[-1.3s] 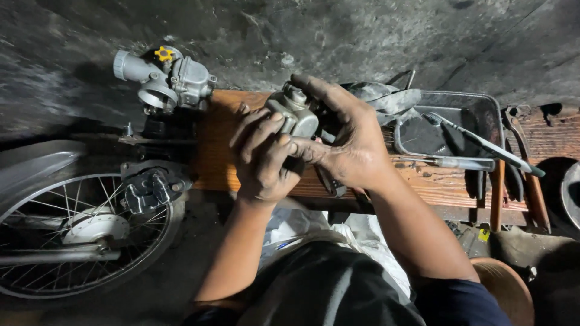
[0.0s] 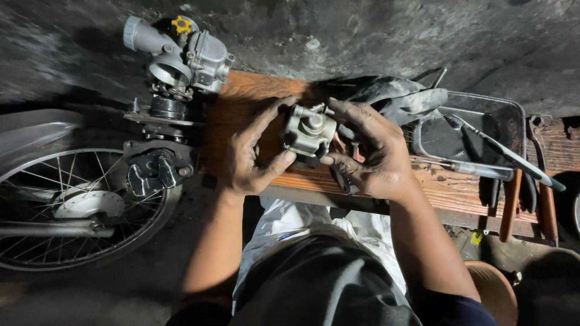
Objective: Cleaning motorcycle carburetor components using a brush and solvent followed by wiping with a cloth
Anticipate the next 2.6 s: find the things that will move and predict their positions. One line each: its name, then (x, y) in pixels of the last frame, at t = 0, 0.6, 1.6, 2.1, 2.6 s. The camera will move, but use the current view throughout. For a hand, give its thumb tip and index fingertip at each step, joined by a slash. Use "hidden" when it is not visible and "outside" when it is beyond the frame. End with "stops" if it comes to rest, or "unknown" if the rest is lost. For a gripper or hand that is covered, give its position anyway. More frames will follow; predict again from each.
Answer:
left hand: (290, 153)/(288, 101) (300, 153)/(299, 101) stops
right hand: (323, 159)/(333, 102) (329, 152)/(341, 109) (324, 152)/(339, 119) (326, 150)/(339, 114) (317, 159)/(340, 114)

